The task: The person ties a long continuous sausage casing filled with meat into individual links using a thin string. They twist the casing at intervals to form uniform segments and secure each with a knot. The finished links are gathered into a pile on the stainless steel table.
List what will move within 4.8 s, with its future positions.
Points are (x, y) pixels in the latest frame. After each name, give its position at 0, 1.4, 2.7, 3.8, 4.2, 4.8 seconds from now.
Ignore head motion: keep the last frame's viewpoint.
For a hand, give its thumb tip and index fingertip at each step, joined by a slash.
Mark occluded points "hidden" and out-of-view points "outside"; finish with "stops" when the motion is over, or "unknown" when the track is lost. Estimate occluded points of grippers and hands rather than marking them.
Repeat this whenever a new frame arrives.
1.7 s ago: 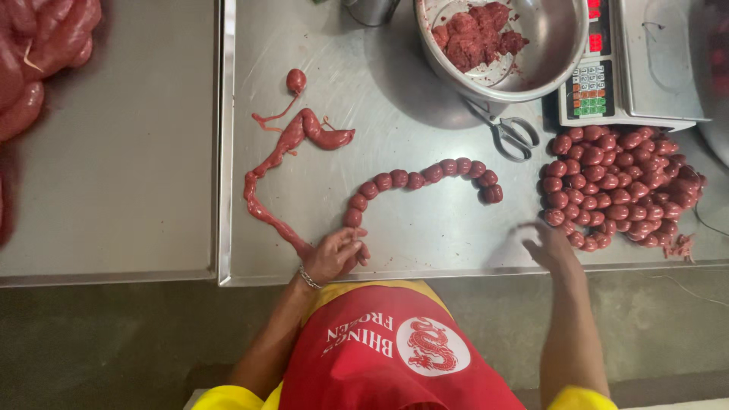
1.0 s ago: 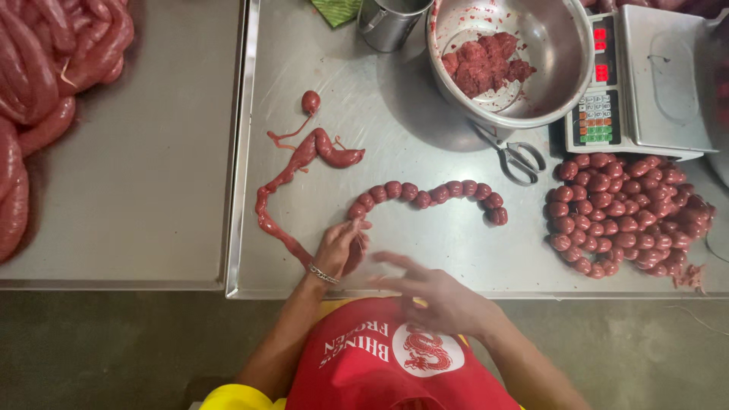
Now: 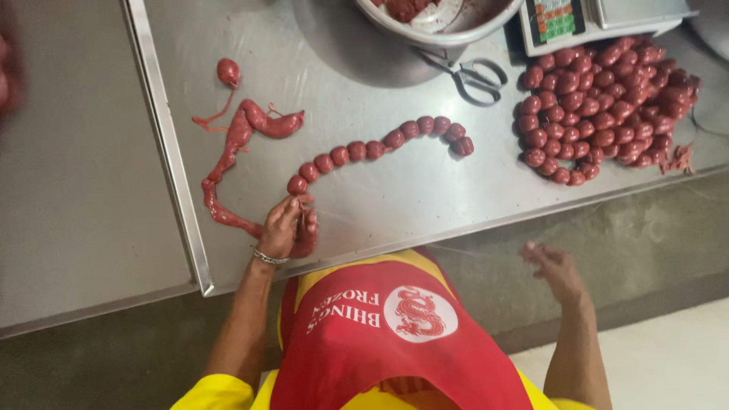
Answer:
chain of tied sausage links: (383, 145) (383, 145) (383, 145) (383, 145) (373, 159) (537, 153)
long partly filled sausage casing: (211, 196) (191, 188) (204, 199) (189, 205) (190, 204) (191, 178)
black-handled scissors: (465, 74) (471, 153) (377, 221) (479, 103) stops
thin white string: (421, 243) (352, 212) hidden hidden hidden hidden
left hand: (297, 201)/(308, 203) (289, 211)/(299, 210) (321, 219)/(332, 216) (338, 228)/(341, 223) (336, 232)/(339, 222) (338, 224)/(344, 217)
right hand: (533, 245)/(531, 255) (472, 190)/(464, 164) (384, 247)/(386, 223) (476, 123)/(490, 115) (345, 181)/(338, 151) (428, 161)/(425, 132)

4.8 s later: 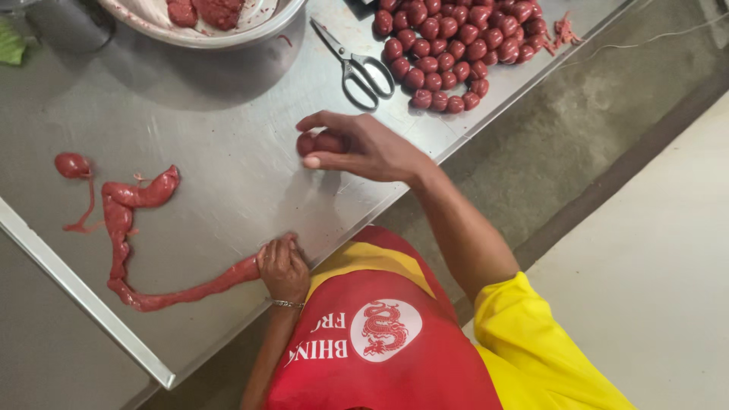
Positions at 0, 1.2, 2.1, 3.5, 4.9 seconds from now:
chain of tied sausage links: (325, 143) outside outside outside hidden
long partly filled sausage casing: (120, 279) (197, 234) (241, 250) (236, 231) (195, 233)
left hand: (291, 244)/(294, 235) (296, 217)/(296, 208) (320, 221)/(318, 211) (302, 212)/(301, 210) (311, 203)/(324, 201)
right hand: (309, 162)/(300, 130) outside (432, 50)/(426, 36) outside (357, 214)/(350, 208)

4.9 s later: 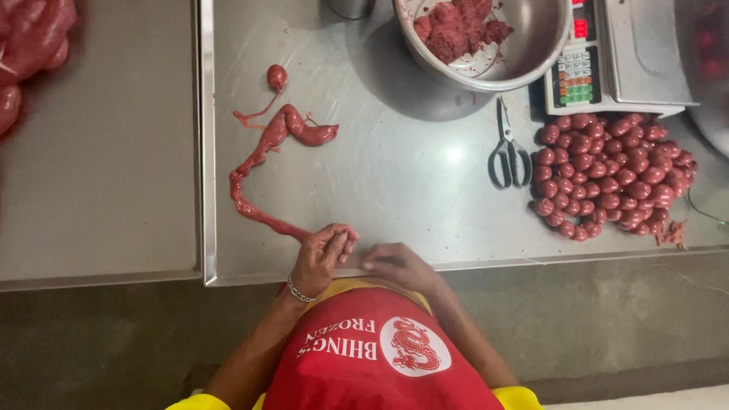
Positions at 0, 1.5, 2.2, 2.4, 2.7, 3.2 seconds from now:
thin white string: hidden (383, 243) (353, 230) (361, 247) (378, 237) (350, 238)
left hand: (343, 235)/(354, 241) (358, 224)/(365, 230) (343, 229)/(345, 213) (336, 223)/(343, 227) (331, 216)/(338, 223) (344, 221)/(350, 215)
right hand: (370, 270)/(366, 261) (406, 260)/(410, 267) (350, 213)/(359, 220) (388, 260)/(387, 259) (410, 246)/(413, 250) (351, 244)/(348, 237)

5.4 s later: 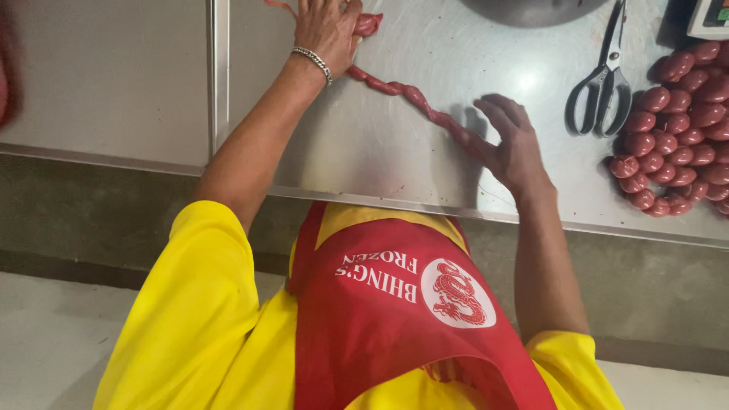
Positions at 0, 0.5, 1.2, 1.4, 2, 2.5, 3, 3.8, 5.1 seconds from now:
long partly filled sausage casing: (404, 91) (356, 68) (378, 99) (389, 76) (389, 80) (438, 105) (440, 106) (438, 123) (380, 145)
left hand: (356, 36)/(358, 2) (315, 75)/(300, 59) (386, 118)/(387, 84) (385, 97)/(392, 102) (302, 75)/(315, 91) (254, 78)/(274, 107) (260, 74)/(281, 104) (228, 58)/(248, 96) (111, 81)/(114, 124)
right hand: (463, 135)/(477, 98) (373, 83)/(372, 89) (422, 88)/(393, 88) (428, 57)/(411, 77) unknown

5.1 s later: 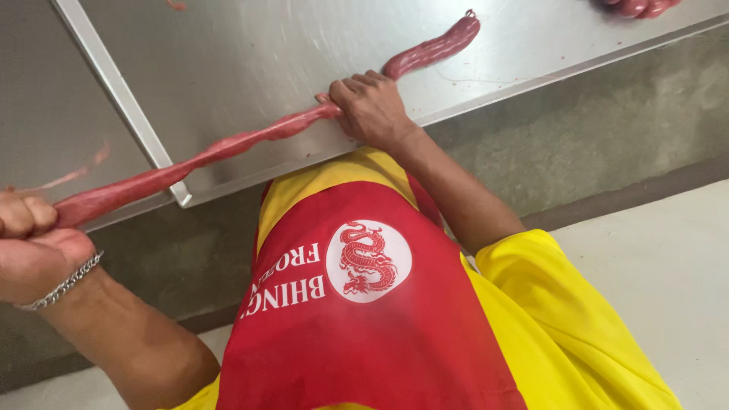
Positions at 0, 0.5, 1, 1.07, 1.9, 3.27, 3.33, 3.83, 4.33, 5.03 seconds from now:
long partly filled sausage casing: (273, 130) (315, 28) (242, 117) (238, 122) (325, 86) (293, 102) (296, 106) (308, 126) (314, 117) (335, 92)
right hand: (317, 99)/(340, 101) outside/(491, 11) (359, 98)/(368, 93) (351, 98)/(363, 95) (255, 146)/(229, 109) outside outside (356, 7)/(344, 5) unknown

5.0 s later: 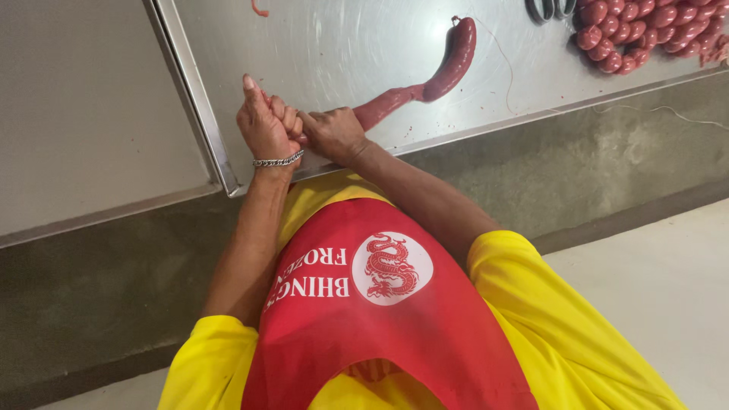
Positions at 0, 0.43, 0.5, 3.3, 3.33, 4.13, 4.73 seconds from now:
long partly filled sausage casing: (382, 106) (338, 102) (351, 95) (353, 88) (353, 88) (343, 98) (335, 100)
thin white string: (508, 68) (508, 68) (508, 68) (508, 68) (508, 68) (508, 68) (522, 30)
left hand: (244, 81)/(264, 110) (192, 42)/(207, 67) (207, 32)/(199, 44) (353, 94)/(332, 77) (353, 96)/(330, 75) (345, 105)/(334, 91) (331, 111)/(316, 98)
right hand: (298, 137)/(308, 127) (346, 127)/(350, 86) (363, 119)/(369, 72) unknown

